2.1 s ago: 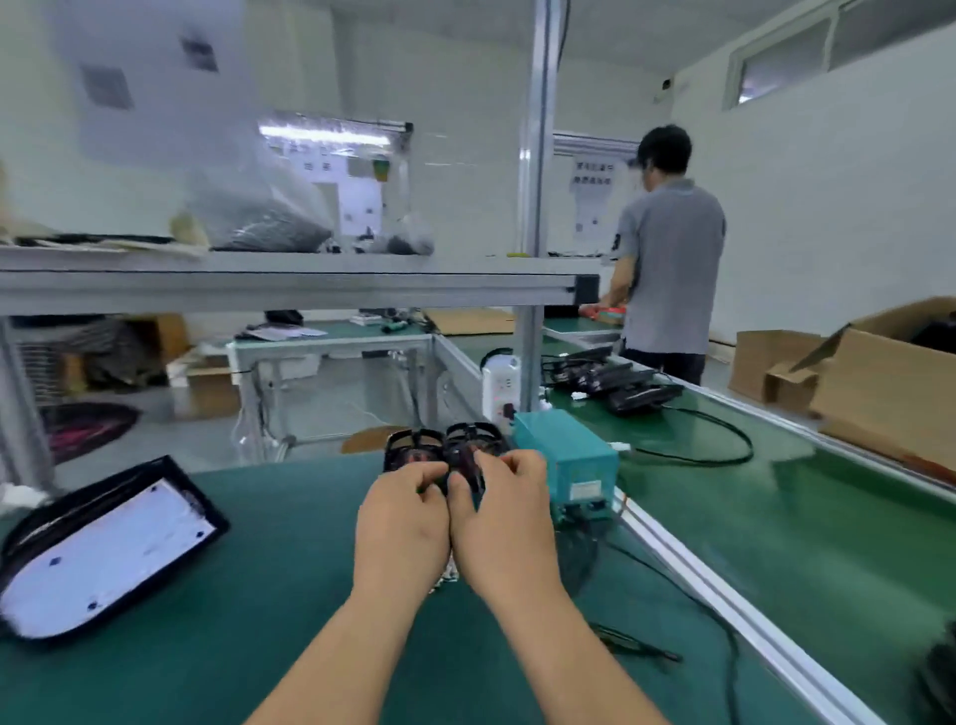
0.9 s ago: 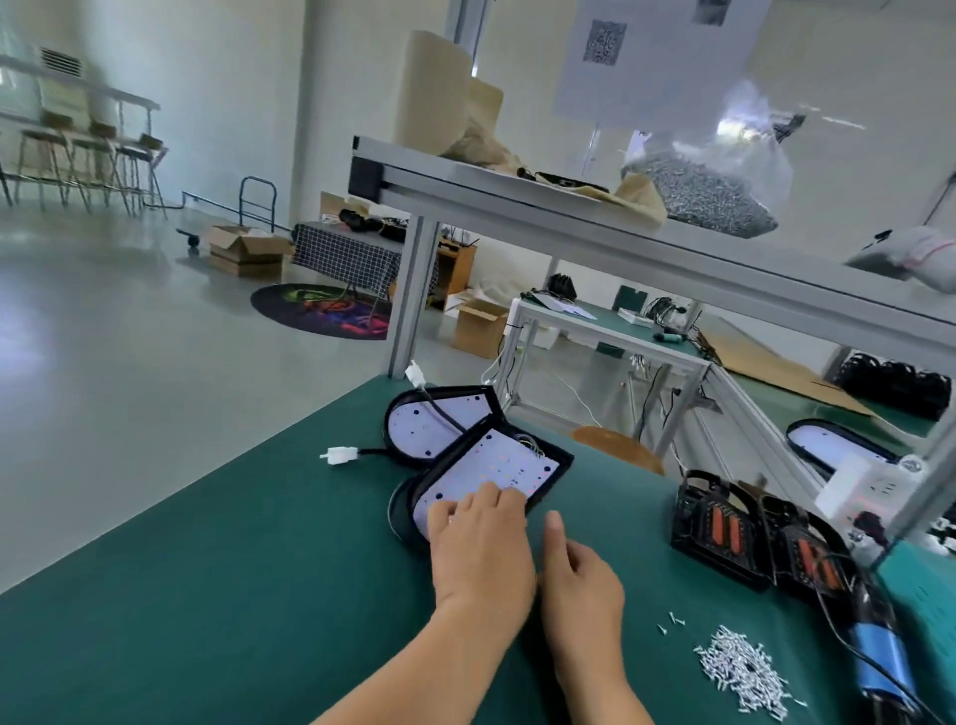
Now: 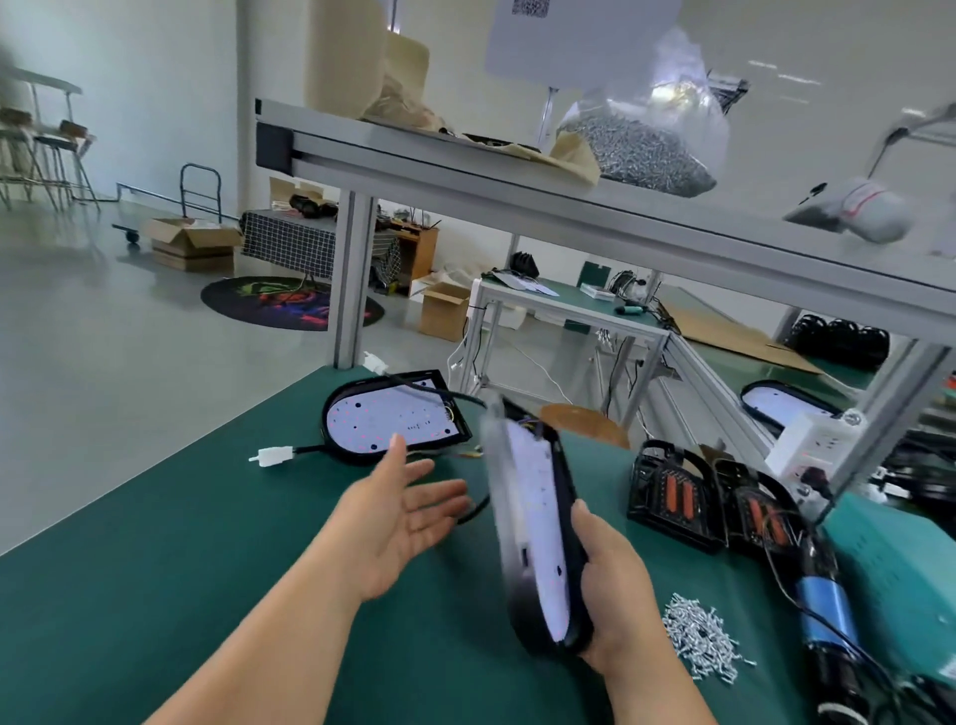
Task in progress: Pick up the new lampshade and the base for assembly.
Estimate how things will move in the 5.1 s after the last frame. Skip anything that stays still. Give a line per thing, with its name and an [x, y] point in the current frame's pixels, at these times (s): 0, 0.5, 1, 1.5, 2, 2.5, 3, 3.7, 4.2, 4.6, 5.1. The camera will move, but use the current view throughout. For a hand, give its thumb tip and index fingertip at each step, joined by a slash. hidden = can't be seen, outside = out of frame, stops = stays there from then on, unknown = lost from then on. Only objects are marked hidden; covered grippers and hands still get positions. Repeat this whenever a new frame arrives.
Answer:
black lamp base with white LED board and cable: [538, 526] [534, 531] [521, 552] [519, 548] [519, 552] [520, 553] [516, 541] [517, 546] [517, 550] [515, 551] [523, 554]
black lampshade frame with two orange strips: [677, 493] [677, 493] [677, 493] [669, 479] [622, 396] [551, 518] [520, 651] [520, 651] [520, 651] [520, 651] [539, 637]
left hand: [406, 438]/[440, 462] [456, 455]/[530, 510] [491, 521]/[504, 522] [485, 462]/[528, 512] [478, 455]/[528, 507] [482, 467]/[540, 506] [478, 460]/[528, 518] [475, 459]/[522, 510] [477, 464]/[511, 500] [472, 458]/[519, 510] [473, 460]/[519, 505]
right hand: [569, 500]/[523, 504] [590, 513]/[579, 551] [644, 485]/[648, 528] [640, 481]/[682, 510] [623, 444]/[634, 387] [630, 505]/[553, 453] [608, 479]/[594, 418] [519, 486]/[533, 442] [524, 488]/[522, 450] [550, 494]/[593, 466] [582, 565]/[573, 513]

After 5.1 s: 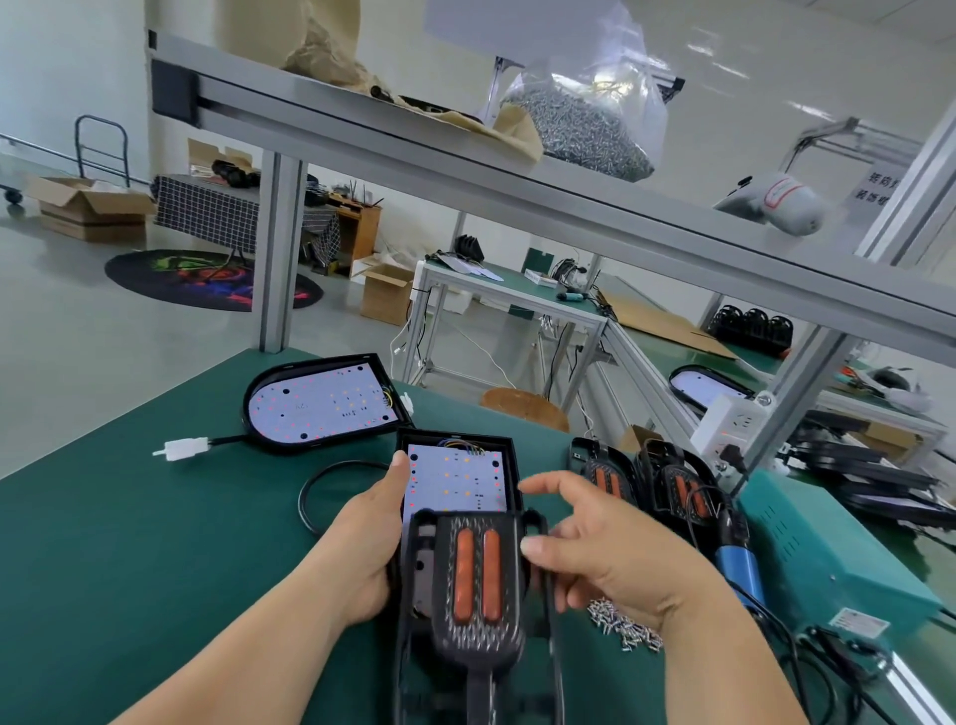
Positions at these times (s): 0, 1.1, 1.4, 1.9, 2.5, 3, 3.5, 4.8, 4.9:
black lamp base with white LED board and cable: [460, 546] [470, 520] [479, 512] [456, 510] [464, 526] [463, 540] [468, 506] [509, 574] [505, 615]
black lampshade frame with two orange strips: [478, 625] [473, 515] [482, 507] [455, 505] [466, 518] [465, 532] [471, 497] [511, 560] [508, 597]
left hand: [411, 449]/[460, 492] [469, 496]/[459, 455] [486, 512]/[480, 467] [456, 485]/[456, 469] [461, 516]/[464, 497] [461, 526]/[461, 512] [461, 475]/[458, 466] [408, 436]/[424, 457] [443, 456]/[440, 464]
right hand: [521, 551]/[512, 499] [536, 456]/[489, 474] [549, 457]/[509, 484] [451, 532]/[472, 487] [545, 483]/[547, 513] [562, 554]/[568, 570] [472, 487]/[477, 493] [519, 544]/[512, 578] [512, 580]/[505, 617]

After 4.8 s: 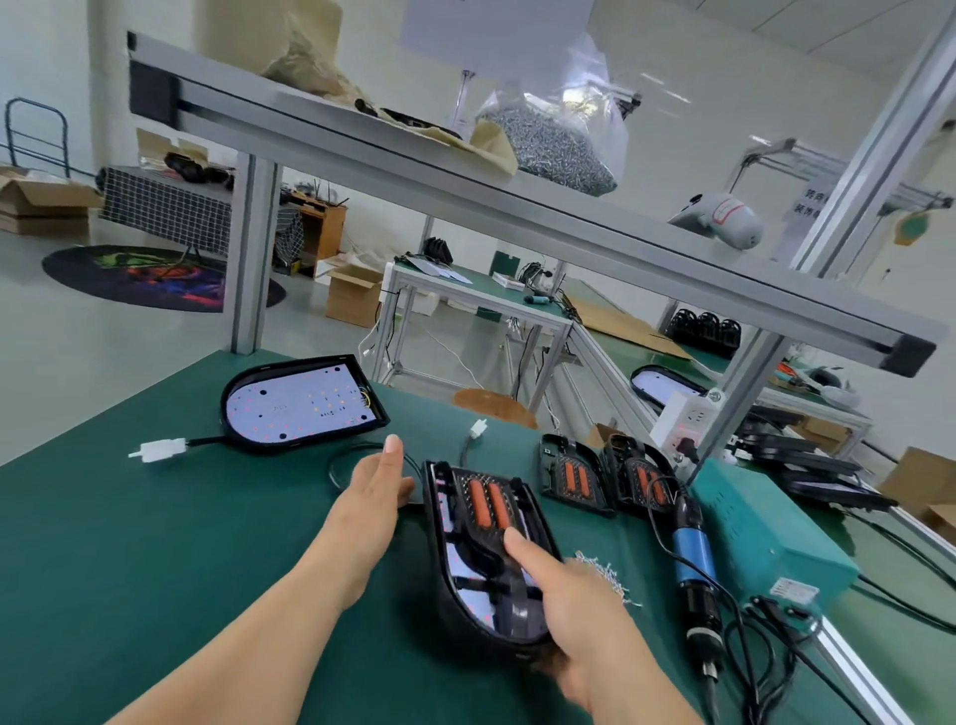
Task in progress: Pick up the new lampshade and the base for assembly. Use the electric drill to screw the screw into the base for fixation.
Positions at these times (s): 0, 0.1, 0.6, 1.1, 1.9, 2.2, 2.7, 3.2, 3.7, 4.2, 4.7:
black lamp base with white LED board and cable: [490, 556] [488, 593] [508, 630] [500, 637] stops
black lampshade frame with two orange strips: [491, 544] [489, 577] [511, 614] [502, 618] [500, 627] stops
blue and black electric screwdriver: [693, 564] [693, 564] [693, 564] [696, 565] [760, 522] [851, 489] [812, 526] [826, 535] [816, 591] [792, 597] [814, 605]
left hand: [392, 432]/[406, 453] [427, 450]/[421, 458] [487, 530]/[463, 475] [475, 522]/[480, 505] [486, 521]/[487, 503] [468, 524]/[481, 507] [457, 523]/[477, 500] [462, 525]/[482, 505] [485, 474]/[494, 463] [533, 549]/[525, 544] [560, 509]/[548, 518]
right hand: [498, 529]/[492, 562] [493, 562]/[486, 597] [690, 562]/[736, 624] [668, 586]/[709, 608] [728, 511]/[714, 526] [886, 495]/[802, 466] [837, 492]/[793, 480] [853, 521]/[792, 508] [856, 559]/[820, 543] [809, 554]/[794, 548] [849, 570]/[833, 568]

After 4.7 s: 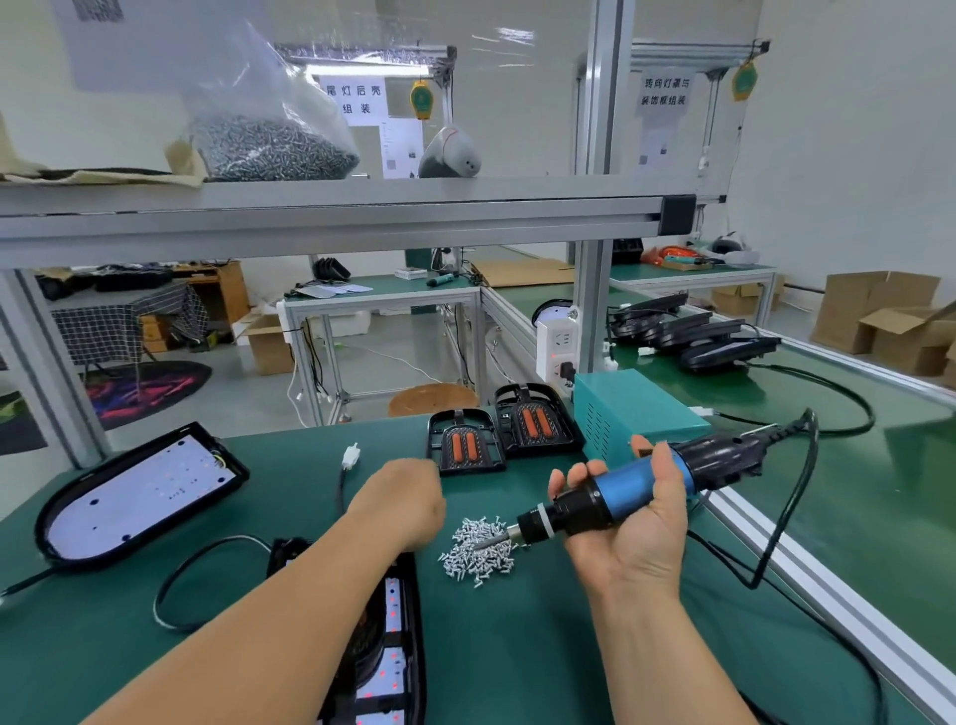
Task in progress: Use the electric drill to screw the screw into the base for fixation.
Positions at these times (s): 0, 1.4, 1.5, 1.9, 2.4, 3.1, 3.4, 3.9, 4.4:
black lamp base with white LED board and cable: [366, 650] [366, 650] [366, 650] [366, 650] [366, 650] [366, 650] [366, 650] [366, 650] [348, 657]
blue and black electric screwdriver: [635, 486] [521, 375] [521, 377] [514, 378] [494, 378] [492, 376] [478, 368] [512, 367] [470, 405]
small silver screw: hidden [378, 467] [379, 468] [376, 470] [366, 473] [371, 477] [380, 482] [392, 491] [398, 560]
left hand: [427, 489]/[423, 501] [343, 473]/[344, 448] [346, 473]/[343, 450] [347, 474]/[339, 460] [338, 474]/[330, 461] [339, 477]/[332, 468] [349, 482]/[349, 470] [371, 485]/[384, 474] [369, 578]/[317, 492]
right hand: [652, 441]/[634, 446] [493, 324]/[502, 330] [497, 324]/[501, 332] [487, 328]/[496, 335] [471, 327]/[474, 343] [457, 330]/[476, 328] [463, 316]/[465, 328] [505, 306]/[499, 329] [439, 356]/[448, 379]

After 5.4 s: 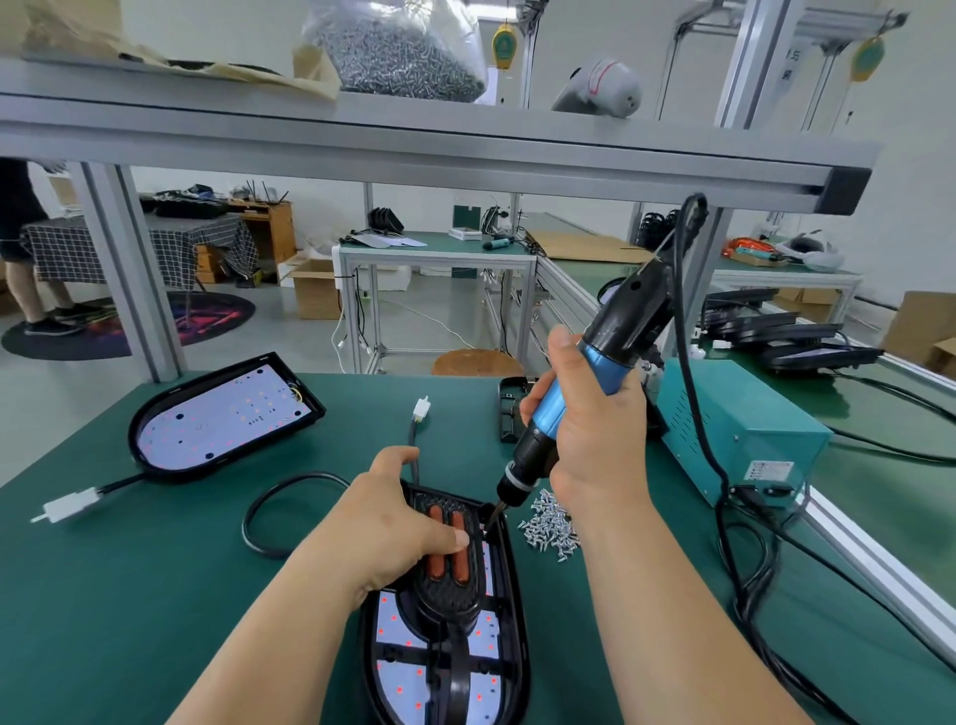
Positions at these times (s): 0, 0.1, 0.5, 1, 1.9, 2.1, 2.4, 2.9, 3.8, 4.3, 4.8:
black lamp base with white LED board and cable: [447, 610] [447, 611] [446, 612] [447, 613] [444, 614] [424, 596] [421, 534] [398, 528] stops
black lampshade frame with two orange strips: [447, 595] [447, 596] [446, 597] [446, 598] [443, 599] [422, 579] [424, 522] [400, 514] stops
blue and black electric screwdriver: [580, 392] [580, 392] [577, 391] [579, 391] [567, 393] [616, 378] [682, 390] [711, 395] [721, 391] [718, 389] [710, 387]
small silver screw: hidden hidden hidden hidden hidden [490, 523] [490, 523] [490, 523] [490, 523] [487, 504] [483, 484]
left hand: [460, 530]/[421, 443] [460, 530]/[422, 446] [461, 529]/[420, 445] [461, 529]/[421, 444] [458, 531]/[422, 448] [432, 518]/[396, 439] [434, 443]/[388, 395] [512, 492]/[494, 481] [445, 503]/[486, 479] [496, 499]/[488, 504] [473, 473]/[481, 479]
right hand: [549, 333]/[561, 353] [551, 332]/[562, 352] [548, 333]/[558, 354] [552, 333]/[561, 353] [539, 335]/[542, 354] [606, 305]/[609, 332] [696, 322]/[677, 348] [734, 325]/[706, 356] [750, 321]/[722, 351] [743, 319]/[718, 346] [733, 316]/[711, 347]

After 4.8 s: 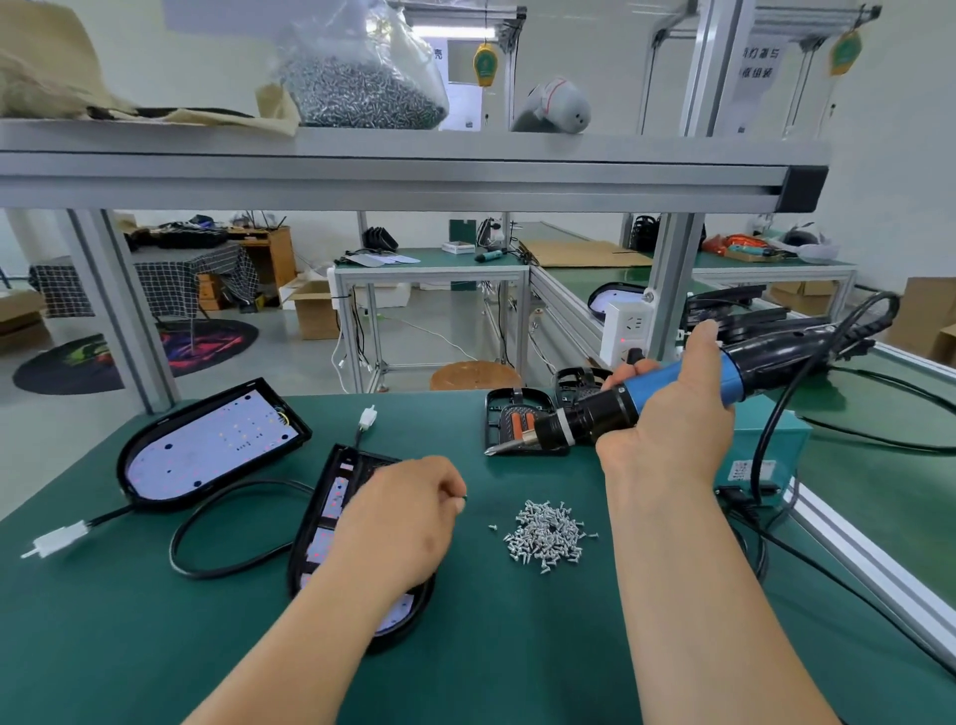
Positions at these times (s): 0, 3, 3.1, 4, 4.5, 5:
black lamp base with white LED board and cable: [361, 546] [361, 546] [361, 546] [379, 538] stops
black lampshade frame with two orange strips: [353, 523] [353, 523] [353, 523] [374, 529] stops
blue and black electric screwdriver: [677, 390] hidden hidden [472, 428] [465, 423] [447, 424]
small silver screw: [465, 498] [402, 471] [401, 471] [328, 557] [316, 565] [310, 569]
left hand: [453, 488]/[460, 493] [390, 475]/[395, 449] [394, 471]/[404, 446] [363, 509]/[373, 511] [372, 496]/[375, 503] [373, 502]/[375, 504]

